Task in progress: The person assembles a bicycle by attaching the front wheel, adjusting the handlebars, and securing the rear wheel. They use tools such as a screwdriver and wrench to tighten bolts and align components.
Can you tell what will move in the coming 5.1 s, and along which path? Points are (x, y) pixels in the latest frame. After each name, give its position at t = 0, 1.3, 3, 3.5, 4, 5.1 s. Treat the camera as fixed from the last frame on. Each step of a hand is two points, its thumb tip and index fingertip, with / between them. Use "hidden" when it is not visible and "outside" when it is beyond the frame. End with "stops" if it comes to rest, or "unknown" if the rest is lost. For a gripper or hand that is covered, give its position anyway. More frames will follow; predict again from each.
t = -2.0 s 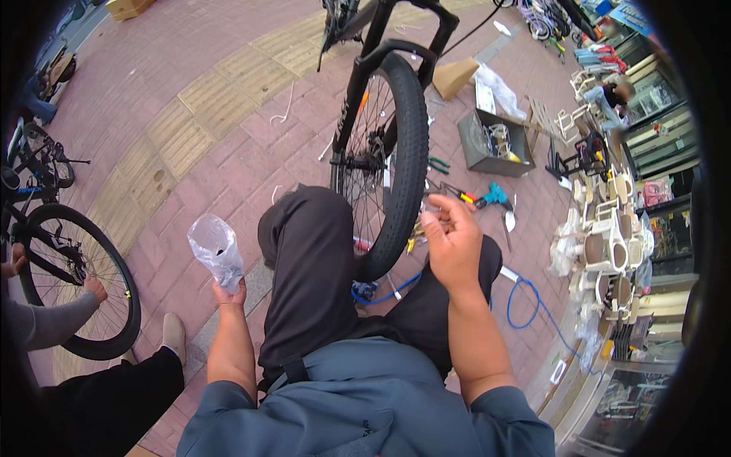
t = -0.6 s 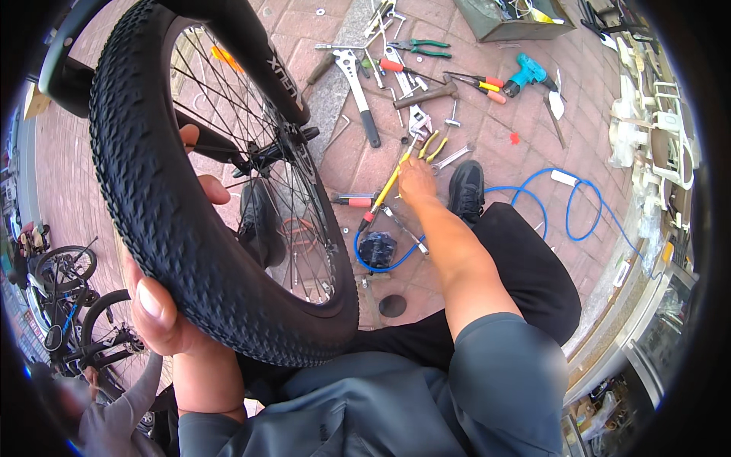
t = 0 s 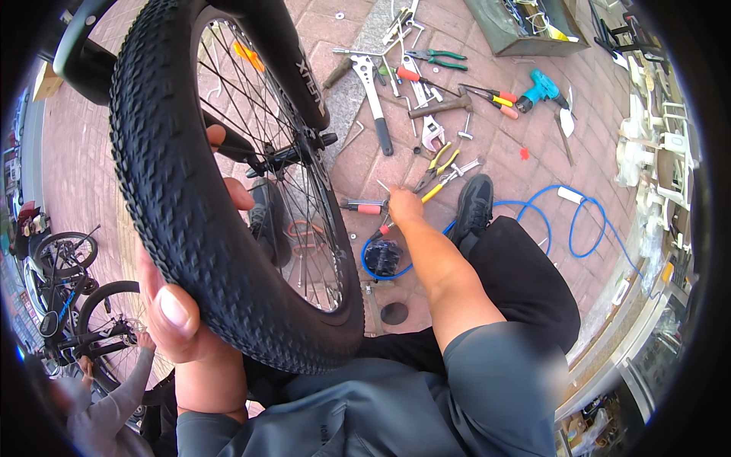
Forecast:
black mountain bike: (234, 114) (211, 159) hidden hidden hidden hidden
blue air hose with yellow nozzle: (537, 211) (531, 227) (621, 235) stops
long silver hex key: (384, 186) (564, 141) hidden hidden hidden hidden
left hand: (183, 310)/(187, 144) (234, 185)/(247, 99) unknown
right hand: (395, 198)/(394, 196) (571, 167)/(564, 153) unknown

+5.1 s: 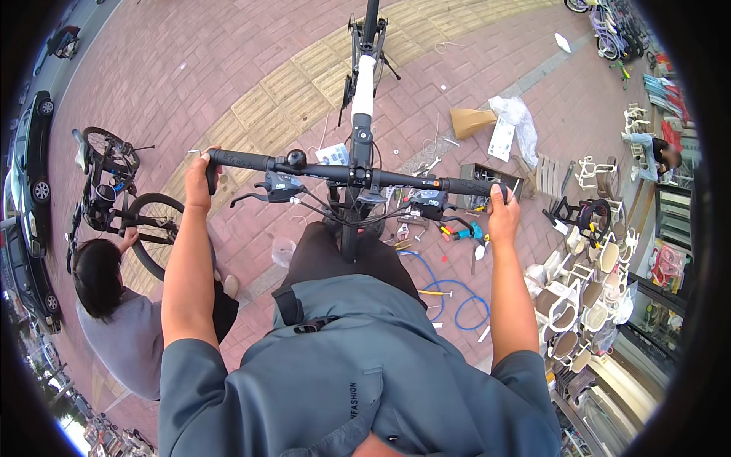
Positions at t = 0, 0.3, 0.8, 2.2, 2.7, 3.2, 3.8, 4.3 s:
long silver hex key: (515, 186) (518, 191) (524, 199) (519, 178) (518, 188) (515, 183) (511, 176) (491, 136)
left hand: (204, 155)/(218, 148) (205, 153)/(220, 146) (210, 155)/(225, 148) (208, 155)/(221, 154) (208, 153)/(224, 146) (205, 152)/(217, 163) (206, 158)/(216, 174) (207, 158)/(221, 162)
right hand: (495, 185)/(492, 195) (497, 189)/(492, 196) (504, 194)/(497, 205) (499, 176)/(493, 184) (497, 186)/(493, 192) (492, 179)/(489, 186) (491, 175)/(488, 184) (482, 152)/(493, 155)

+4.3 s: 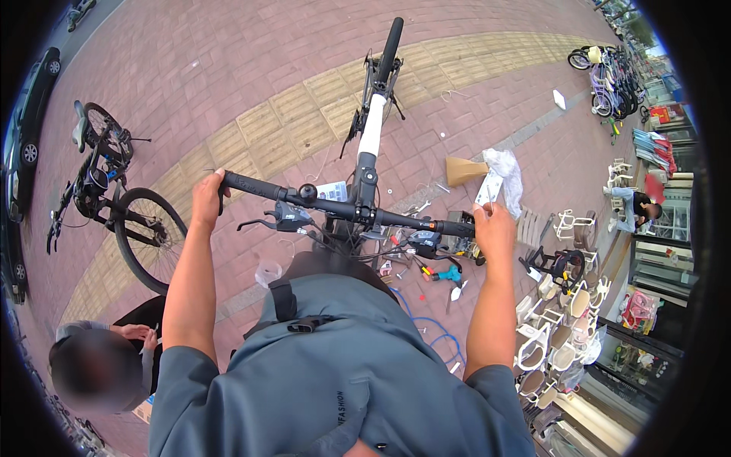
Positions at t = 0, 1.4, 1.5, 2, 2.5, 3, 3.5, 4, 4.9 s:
small silver Allen key: (211, 171) (221, 155) (221, 155) (218, 156) (220, 155) (220, 155) (220, 155) (379, 166) (355, 155)
long silver hex key: (489, 194) (496, 230) (497, 230) (495, 229) (495, 229) (496, 230) (494, 230) (393, 173) (384, 183)
left hand: (219, 171)/(231, 177) (228, 161)/(230, 180) (227, 161)/(230, 180) (225, 162)/(228, 181) (226, 161)/(228, 180) (227, 161)/(228, 180) (228, 161)/(231, 174) (379, 177)/(378, 165) (363, 164)/(351, 178)
right hand: (480, 208)/(487, 211) (487, 227)/(483, 239) (487, 229)/(484, 236) (486, 231)/(485, 231) (487, 226)/(484, 237) (486, 226)/(484, 237) (488, 225)/(491, 236) (401, 184)/(406, 182) (412, 186)/(412, 188)

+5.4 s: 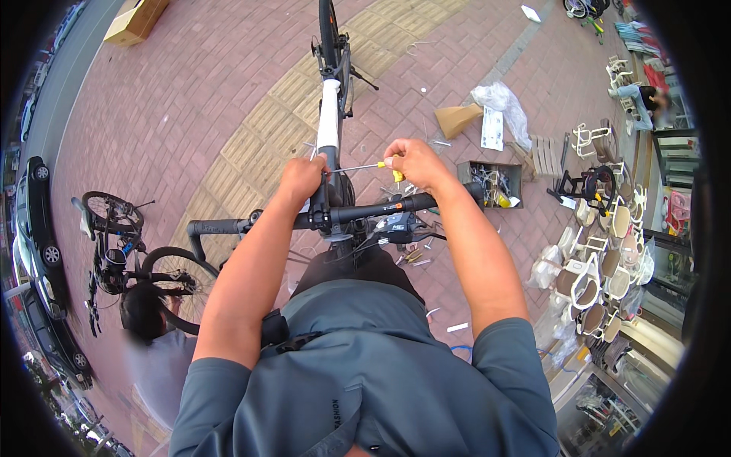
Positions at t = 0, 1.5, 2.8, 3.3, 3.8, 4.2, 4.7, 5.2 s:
black mountain bike: (327, 194) (335, 194) (339, 195) (330, 193) (340, 191) (338, 193) (337, 193) (312, 203)
yellow Y-shaped hex wrench: (393, 169) hidden hidden (334, 159) (182, 225) (223, 240) (224, 239) (249, 184)
small silver Allen key: (313, 153) hidden hidden (281, 121) (155, 206) (188, 220) (187, 218) (199, 152)
long silver hex key: (355, 168) (367, 170) (379, 164) (310, 141) hidden hidden hidden (401, 150)
left hand: (323, 156)/(325, 178) (349, 174)/(344, 174) (350, 158)/(341, 166) (304, 123)/(315, 133) (169, 201)/(178, 208) (193, 214)/(209, 227) (195, 214)/(210, 227) (212, 150)/(231, 160)
right hand: (384, 162)/(387, 164) (379, 170)/(389, 166) (402, 170)/(405, 161) (330, 143)/(323, 160) (447, 174)/(460, 169) (476, 177)/(481, 190) (479, 178)/(483, 189) (393, 157)/(394, 148)

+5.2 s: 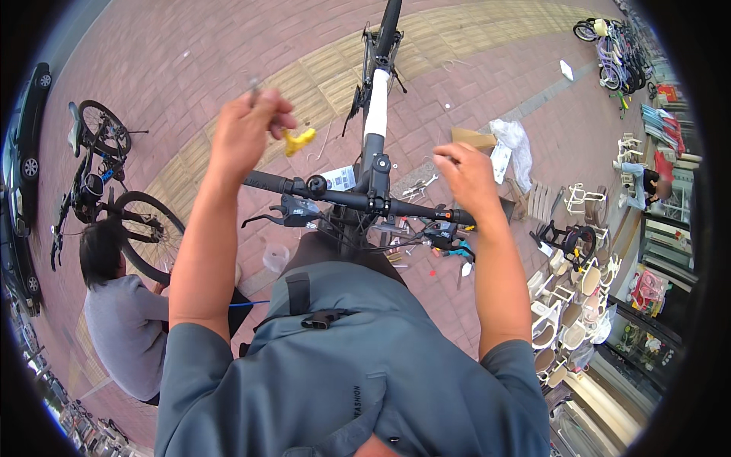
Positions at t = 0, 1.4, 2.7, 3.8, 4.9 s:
black mountain bike: (376, 181) (376, 181) (376, 181) (376, 181) (392, 183)
yellow Y-shaped hex wrench: (297, 141) (370, 148) (384, 156) (364, 149) (399, 175)
small silver Allen key: (254, 88) (355, 126) (375, 141) (354, 140) (371, 146)
long silver hex key: (448, 158) (380, 115) (387, 107) hidden (422, 151)
left hand: (270, 91)/(284, 109) (371, 147)/(364, 155) (385, 159)/(371, 167) (360, 157)/(362, 151) (375, 163)/(368, 160)
right hand: (440, 162)/(440, 154) (367, 126)/(367, 133) (386, 99)/(380, 105) (362, 108)/(357, 112) (406, 168)/(405, 170)

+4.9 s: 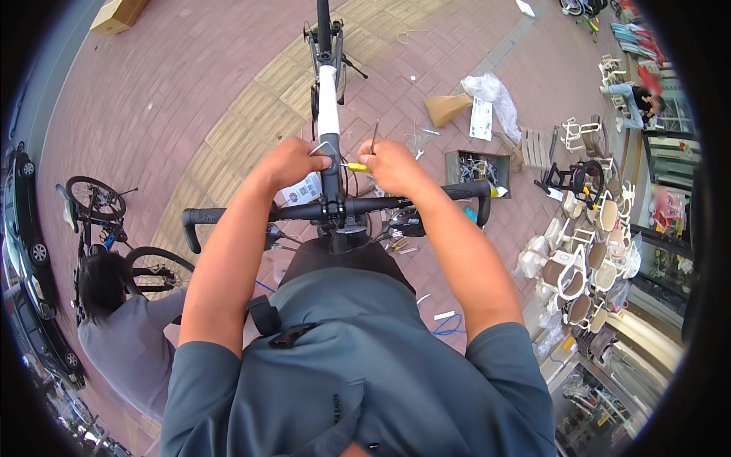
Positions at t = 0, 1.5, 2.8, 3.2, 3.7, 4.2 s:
long silver hex key: (375, 135) (366, 149) (364, 121) (365, 119) (364, 118) (359, 140)
left hand: (330, 162)/(325, 161) (327, 163)/(323, 162) (340, 170)/(333, 167) (343, 169)/(335, 168) (341, 172)/(333, 170) (338, 173)/(334, 169)
right hand: (362, 158)/(365, 160) (358, 161)/(358, 161) (354, 150)/(359, 161) (357, 163)/(367, 136) (366, 171)/(370, 167) (370, 174)/(372, 169)

